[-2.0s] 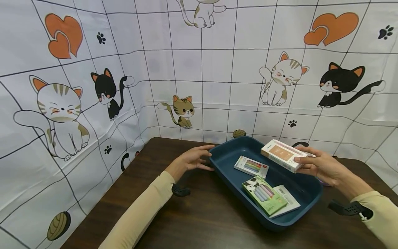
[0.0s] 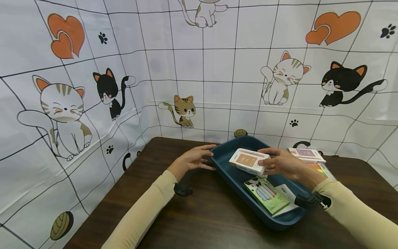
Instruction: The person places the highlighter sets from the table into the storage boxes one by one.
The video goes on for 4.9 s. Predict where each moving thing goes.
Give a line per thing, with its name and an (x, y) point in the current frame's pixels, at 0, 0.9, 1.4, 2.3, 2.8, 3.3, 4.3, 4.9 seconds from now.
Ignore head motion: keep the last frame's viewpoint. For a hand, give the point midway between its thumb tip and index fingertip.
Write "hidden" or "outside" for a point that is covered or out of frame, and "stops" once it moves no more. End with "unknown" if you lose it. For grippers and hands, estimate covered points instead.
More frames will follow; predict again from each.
white and orange highlighter box: (249, 161) (242, 162) (236, 168) stops
right hand: (257, 155) (249, 157) (251, 155) (264, 149) (272, 146) (287, 141) (301, 143) (312, 147)

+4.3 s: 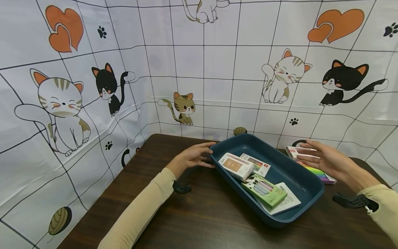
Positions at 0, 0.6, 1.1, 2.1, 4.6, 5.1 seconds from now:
clear pack of rainbow highlighters: (321, 174) (321, 174) (321, 174) (321, 174) (311, 168) (311, 168)
right hand: (301, 142) (312, 146) (320, 153) (335, 163) (320, 173) (321, 173)

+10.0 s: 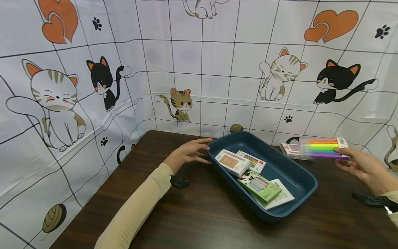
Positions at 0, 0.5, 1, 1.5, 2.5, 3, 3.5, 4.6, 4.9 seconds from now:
clear pack of rainbow highlighters: hidden (308, 139) (297, 141) (284, 149) (267, 153) (262, 155) (258, 153) (253, 152) (242, 156)

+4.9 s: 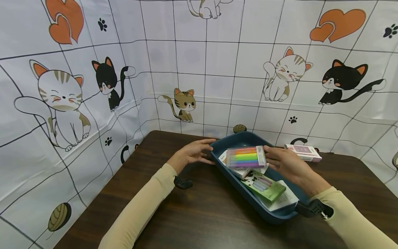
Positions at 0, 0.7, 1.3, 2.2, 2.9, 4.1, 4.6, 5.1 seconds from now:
right hand: (263, 147) (272, 142) (280, 145) (305, 141) (312, 148) (320, 154) stops

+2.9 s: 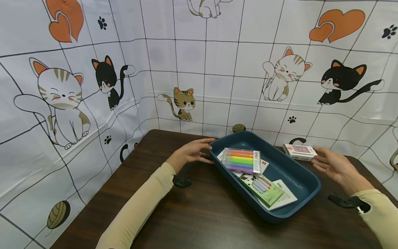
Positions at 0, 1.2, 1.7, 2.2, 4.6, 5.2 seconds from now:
right hand: (310, 148) (318, 153) (318, 151) (318, 151) (312, 155) (312, 155)

